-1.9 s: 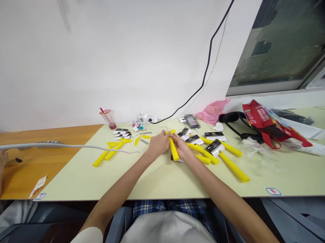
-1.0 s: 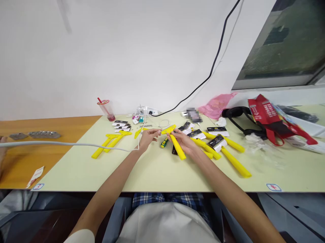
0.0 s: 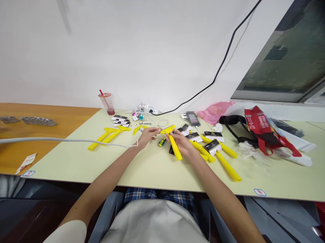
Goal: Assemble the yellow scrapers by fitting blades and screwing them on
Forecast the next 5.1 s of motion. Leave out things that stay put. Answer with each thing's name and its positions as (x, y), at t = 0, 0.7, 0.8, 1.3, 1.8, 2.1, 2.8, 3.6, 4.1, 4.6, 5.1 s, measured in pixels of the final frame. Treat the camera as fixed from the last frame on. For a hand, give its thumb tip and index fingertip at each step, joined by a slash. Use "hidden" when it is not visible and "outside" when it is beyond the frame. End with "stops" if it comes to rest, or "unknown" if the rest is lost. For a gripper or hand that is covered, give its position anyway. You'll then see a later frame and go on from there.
green and yellow screwdriver: (162, 142) (162, 142) (162, 142) (162, 142) (161, 136) (160, 135) (150, 122) (142, 125) (142, 128) (145, 130) (146, 139)
left hand: (162, 130)/(162, 129) (162, 130)/(163, 130) (162, 131)/(163, 130) (167, 134)/(167, 137) (160, 139)/(163, 134) (158, 136)/(159, 134) (144, 115)/(143, 115) (141, 113)/(141, 115) (141, 115)/(142, 119) (146, 117)/(148, 120) (158, 130)/(157, 129)
right hand: (170, 134)/(174, 129) (169, 134)/(173, 130) (169, 134)/(173, 130) (172, 132)/(177, 128) (176, 131)/(182, 128) (176, 131)/(182, 128) (168, 136)/(171, 132) stops

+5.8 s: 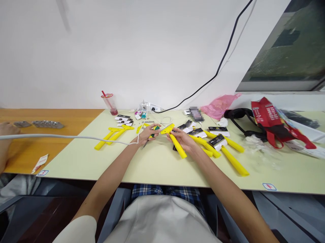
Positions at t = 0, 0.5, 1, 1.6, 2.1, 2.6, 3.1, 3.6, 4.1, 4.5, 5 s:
green and yellow screwdriver: (151, 135) (134, 128) (115, 145) (118, 146) (129, 139) (149, 121) (155, 119) (156, 120) (160, 122) (164, 120) (163, 118)
left hand: (162, 131)/(161, 127) (148, 119)/(145, 118) (121, 129)/(118, 131) (120, 130)/(116, 133) (126, 121)/(126, 125) (145, 102)/(145, 106) (154, 102)/(153, 106) (156, 103)/(155, 108) (162, 107)/(160, 108) (170, 111)/(168, 111) (166, 109)/(164, 108)

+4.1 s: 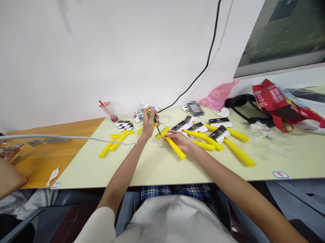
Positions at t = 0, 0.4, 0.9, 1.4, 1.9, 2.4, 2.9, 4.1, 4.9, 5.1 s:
green and yellow screwdriver: (156, 123) (159, 121) (157, 119) (159, 120) (161, 120) (163, 117) (159, 120) (162, 118) stops
left hand: (155, 108)/(155, 110) (163, 111)/(162, 111) (158, 110)/(157, 110) (160, 110)/(159, 110) (166, 113)/(163, 111) (166, 113)/(169, 109) (162, 112)/(161, 113) (166, 113)/(167, 108) (163, 113)/(164, 113) (162, 114)/(164, 114)
right hand: (166, 136)/(168, 130) (169, 134)/(170, 128) (169, 133)/(171, 127) (169, 133)/(170, 127) (169, 134)/(171, 128) (169, 133)/(172, 128) (169, 133)/(173, 128) stops

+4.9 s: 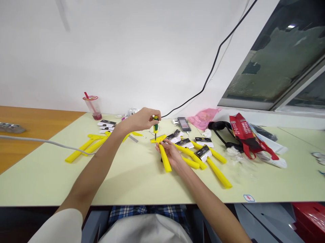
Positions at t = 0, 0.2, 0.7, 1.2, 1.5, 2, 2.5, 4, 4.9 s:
left hand: (159, 123)/(160, 123) (158, 123)/(160, 124) (162, 123)/(162, 118) (158, 123)/(159, 125) (159, 122)/(159, 119) (169, 121)/(170, 123) (163, 122)/(163, 119) (172, 122)/(159, 127) (157, 98)/(152, 114)

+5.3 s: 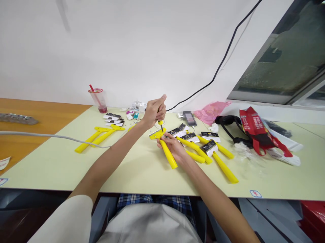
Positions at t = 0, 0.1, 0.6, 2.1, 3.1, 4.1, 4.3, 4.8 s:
left hand: (166, 91)/(158, 109) (167, 92)/(158, 109) (176, 104)/(168, 114) (168, 117)/(174, 114) (171, 116)/(171, 112) (173, 115)/(172, 112) (172, 115)/(170, 113) (168, 113)/(172, 113)

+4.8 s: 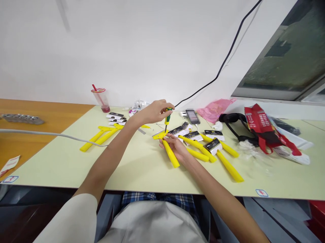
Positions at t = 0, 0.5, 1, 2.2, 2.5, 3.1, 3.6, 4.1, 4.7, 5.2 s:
left hand: (172, 112)/(175, 111) (175, 113)/(173, 113) (173, 112)/(175, 110) (170, 113)/(175, 109) (165, 112)/(174, 110) (176, 113)/(174, 108) (168, 111)/(173, 110) (176, 114)/(176, 111) (174, 113)/(174, 113) (171, 113)/(176, 110)

